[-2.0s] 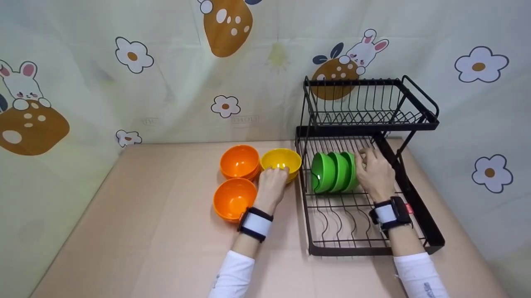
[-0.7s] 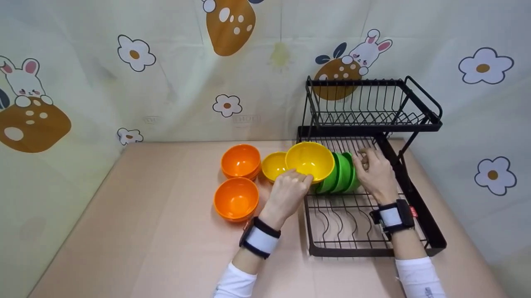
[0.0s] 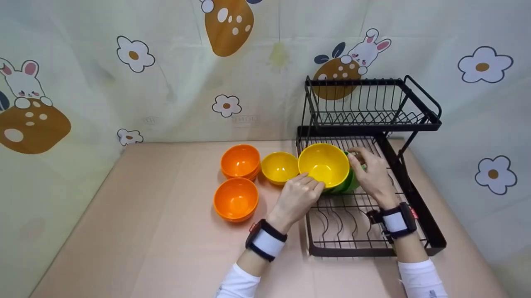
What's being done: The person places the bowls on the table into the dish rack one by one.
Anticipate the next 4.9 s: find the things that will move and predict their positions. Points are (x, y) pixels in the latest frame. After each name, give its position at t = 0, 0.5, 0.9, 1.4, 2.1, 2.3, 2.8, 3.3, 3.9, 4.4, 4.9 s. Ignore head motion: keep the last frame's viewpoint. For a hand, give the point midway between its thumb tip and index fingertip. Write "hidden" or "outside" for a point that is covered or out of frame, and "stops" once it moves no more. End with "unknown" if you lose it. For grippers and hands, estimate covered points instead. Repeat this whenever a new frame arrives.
yellow plastic bowl: (324, 166) (329, 166) (333, 167) (338, 166) (369, 157) (378, 155) (390, 154) (387, 157) (381, 161) (375, 165) (369, 168)
left hand: (316, 189) (320, 190) (325, 192) (327, 191) (307, 190) (304, 195) (302, 201) (303, 204) stops
right hand: (345, 155) (340, 158) (340, 156) (346, 153) (379, 145) (390, 144) (400, 145) (393, 148) (383, 152) (377, 155) (368, 158)

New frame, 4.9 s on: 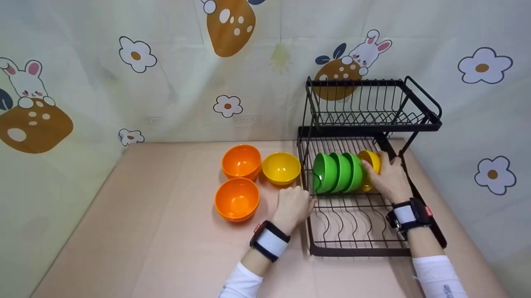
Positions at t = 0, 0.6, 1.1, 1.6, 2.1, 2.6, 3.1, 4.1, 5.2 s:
yellow plastic bowl: (280, 168) (280, 168) (280, 168) (280, 168) (281, 166) (281, 166) (282, 171) (286, 169) (320, 167)
left hand: (305, 205) (305, 203) (305, 204) (302, 195) (291, 180) (287, 187) (284, 190) (290, 190) (317, 191)
right hand: (369, 158) (364, 160) (364, 161) (368, 158) (363, 163) (361, 165) (361, 165) (359, 167) (343, 167)

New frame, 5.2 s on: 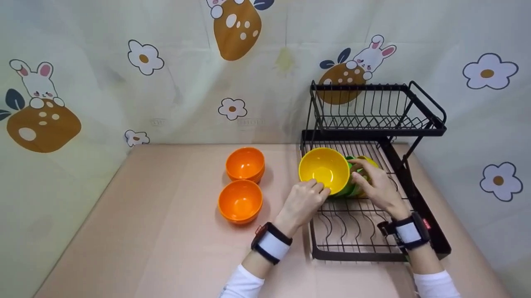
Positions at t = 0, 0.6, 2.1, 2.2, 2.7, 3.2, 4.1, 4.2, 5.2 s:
yellow plastic bowl: (324, 171) (334, 174) (375, 169) (380, 168) (399, 167) (403, 164) (392, 172) (390, 172) (383, 174)
left hand: (321, 194) (328, 199) (316, 202) (312, 205) (308, 209) stops
right hand: (347, 170) (345, 169) (385, 156) (390, 155) (408, 155) (409, 156) (394, 161) (393, 162) (384, 164)

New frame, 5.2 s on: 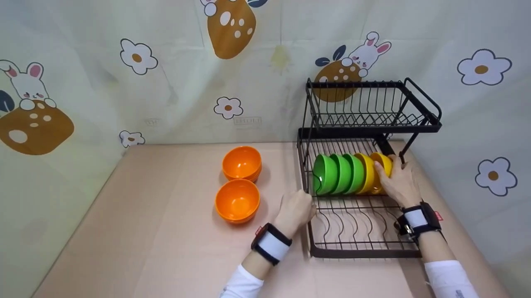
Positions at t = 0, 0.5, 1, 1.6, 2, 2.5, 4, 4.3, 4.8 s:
orange plastic bowl: (237, 199) (237, 199) (237, 199) (237, 199) (236, 200) (236, 200) (297, 171) (310, 173) (327, 178)
left hand: (306, 209) (306, 208) (306, 208) (266, 188) (259, 199) (258, 198) (302, 195) (309, 198) (326, 205)
right hand: (381, 161) (378, 162) (381, 160) (388, 157) (387, 158) (388, 159) (379, 157) (362, 162) (344, 169)

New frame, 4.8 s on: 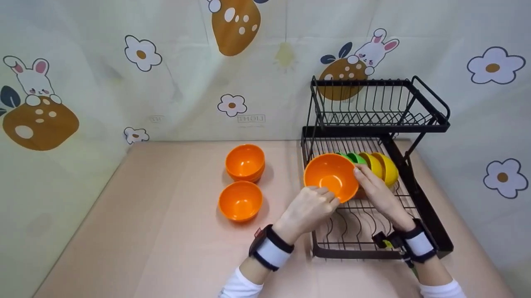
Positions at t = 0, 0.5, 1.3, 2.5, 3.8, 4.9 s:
orange plastic bowl: (330, 177) (336, 181) (346, 191) (342, 215) stops
left hand: (329, 205) (333, 205) (307, 216) (308, 216) (293, 203) (260, 199)
right hand: (348, 169) (347, 169) (349, 176) (336, 198) (338, 191) unknown

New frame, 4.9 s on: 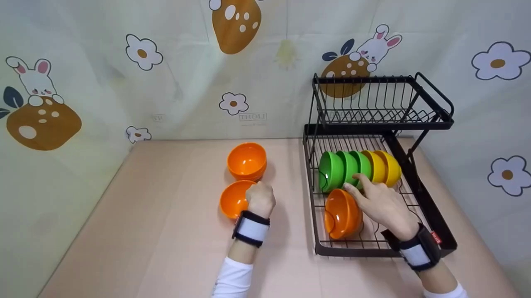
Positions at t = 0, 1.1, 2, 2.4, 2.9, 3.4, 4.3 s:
orange plastic bowl: (238, 199) (281, 176) (340, 175) (343, 175) (363, 174) (378, 179) (362, 211)
left hand: (262, 198) (289, 192) (332, 199) (335, 198) (321, 199) (312, 217) (312, 217)

